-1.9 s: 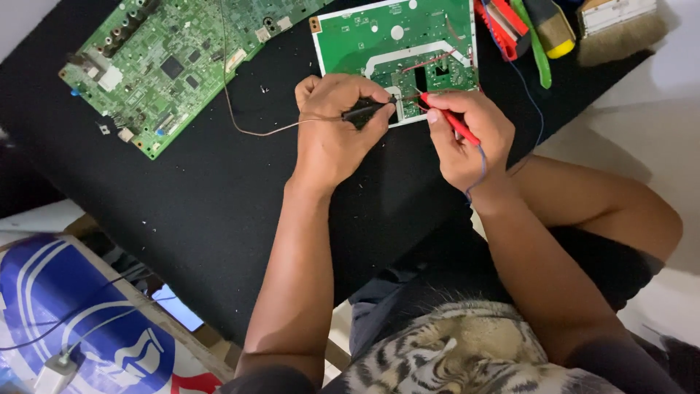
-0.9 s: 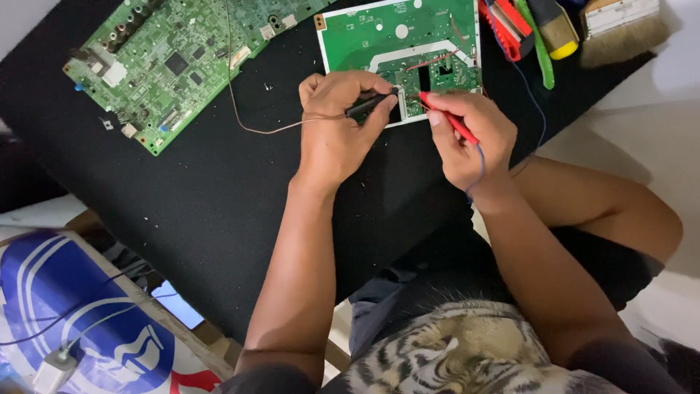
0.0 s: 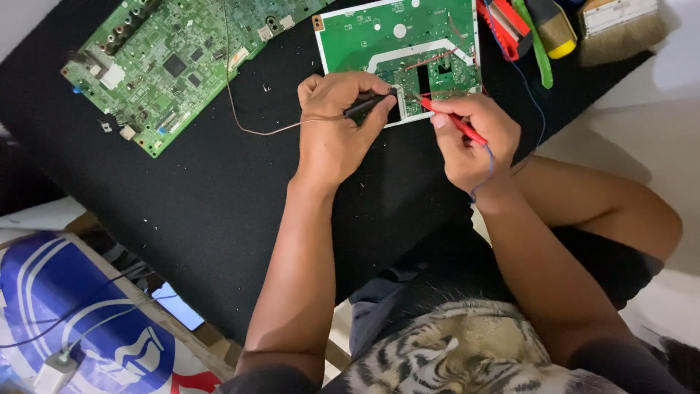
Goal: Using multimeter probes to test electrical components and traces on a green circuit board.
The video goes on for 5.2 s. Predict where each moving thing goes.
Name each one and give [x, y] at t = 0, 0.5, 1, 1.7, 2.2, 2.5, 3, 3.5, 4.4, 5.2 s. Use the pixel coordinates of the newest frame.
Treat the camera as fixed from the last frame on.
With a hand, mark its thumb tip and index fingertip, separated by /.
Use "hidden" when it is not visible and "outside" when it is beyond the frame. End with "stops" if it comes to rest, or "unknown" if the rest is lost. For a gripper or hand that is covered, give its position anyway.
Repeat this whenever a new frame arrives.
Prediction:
red multimeter probe: [455, 120] [457, 117] [456, 118] [471, 123] [469, 122] [460, 118] [456, 118] stops
right hand: [437, 116]/[439, 105] [441, 111]/[442, 99] [439, 113]/[438, 99] [455, 114]/[461, 99] [478, 111]/[445, 102] [441, 114]/[444, 98] [437, 111]/[440, 97] [435, 109]/[439, 97] stops

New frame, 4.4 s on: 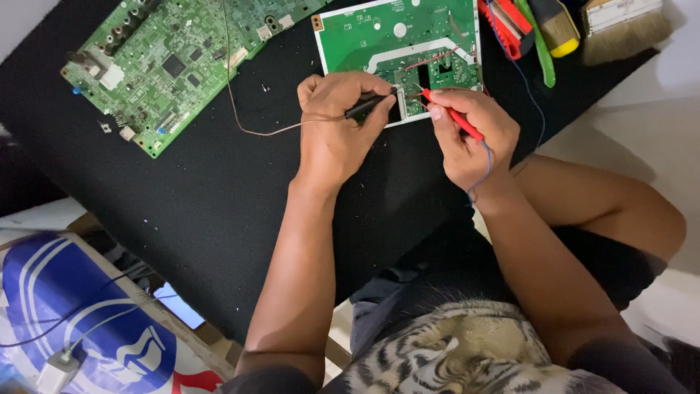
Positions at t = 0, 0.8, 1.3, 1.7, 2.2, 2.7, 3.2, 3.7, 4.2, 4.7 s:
right hand: [433, 109]/[436, 95] [432, 109]/[435, 96] [435, 109]/[435, 96] [435, 108]/[437, 96] [434, 110]/[435, 96] [435, 107]/[436, 96] [434, 108]/[437, 95] [435, 109]/[436, 96] [443, 104]/[435, 98] [443, 115]/[445, 106]

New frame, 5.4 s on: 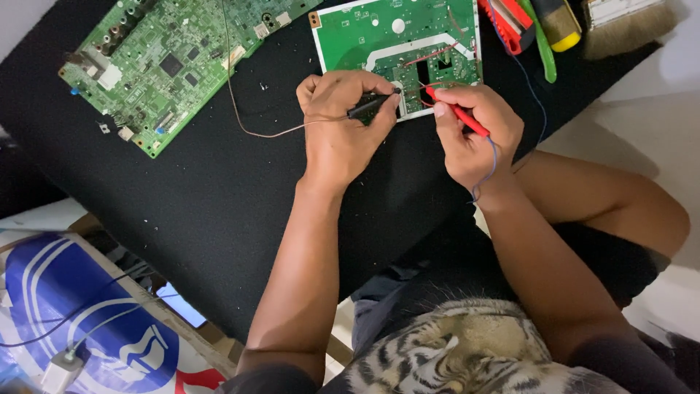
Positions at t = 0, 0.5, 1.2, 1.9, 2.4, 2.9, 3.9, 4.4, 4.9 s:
red multimeter probe: [457, 111] [455, 114] [476, 124] [507, 125] [470, 124] [459, 127] [453, 128] stops
right hand: [440, 104]/[442, 95] [436, 106]/[437, 95] [452, 112]/[459, 105] [534, 124]/[501, 73] [449, 113]/[451, 107] [435, 120]/[440, 112] [431, 123]/[434, 116] stops

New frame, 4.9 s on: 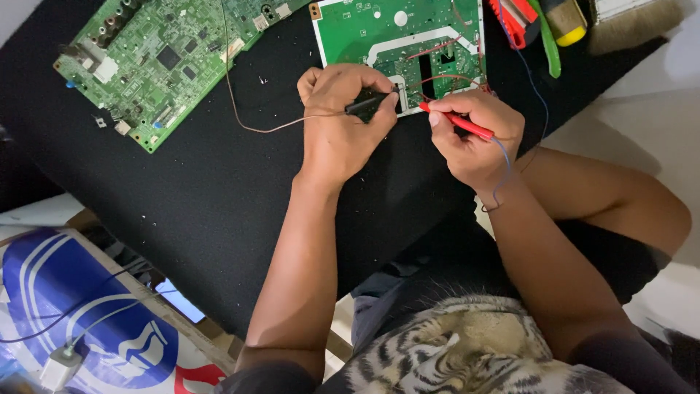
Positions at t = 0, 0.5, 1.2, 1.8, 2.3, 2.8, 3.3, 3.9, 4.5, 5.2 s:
red multimeter probe: [457, 120] [457, 119] [456, 117] [457, 118] [456, 117] [465, 113] [468, 118] [472, 119] [468, 118] [463, 119]
right hand: [435, 114]/[436, 108] [434, 114]/[435, 108] [433, 110]/[436, 105] [433, 111]/[436, 104] [434, 112]/[437, 104] [443, 111]/[445, 100] [447, 114]/[446, 107] [452, 114]/[449, 110] [446, 115]/[445, 111] [439, 115]/[439, 110]

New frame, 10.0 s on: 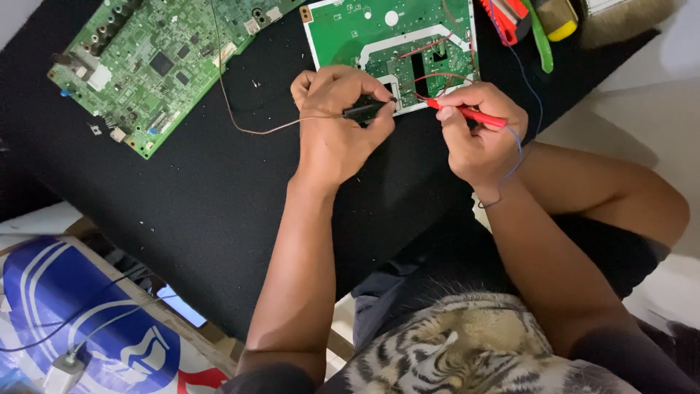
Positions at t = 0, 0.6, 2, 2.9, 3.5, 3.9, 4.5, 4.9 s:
red multimeter probe: [466, 113] [457, 111] [495, 136] [563, 79] [532, 64] [546, 58] [528, 68] [538, 70]
black multimeter probe: [365, 109] [365, 110] [363, 145] [402, 79] [357, 80] [361, 86] [353, 88] [333, 87]
green circuit board with white border: [394, 43] [394, 43] [394, 43] [394, 43] [394, 43] [400, 30] [407, 31] [409, 40]
left hand: [388, 110]/[384, 105] [387, 109]/[385, 106] [390, 141]/[383, 140] [427, 78]/[434, 74] [385, 67]/[384, 65] [390, 73]/[385, 73] [385, 68]/[377, 73] [361, 74]/[353, 73]
right hand: [445, 109]/[445, 104] [435, 107]/[434, 102] [476, 127]/[473, 115] [525, 71]/[536, 54] [507, 58]/[520, 38] [506, 74]/[538, 31] [486, 82]/[521, 43] [500, 74]/[530, 45]

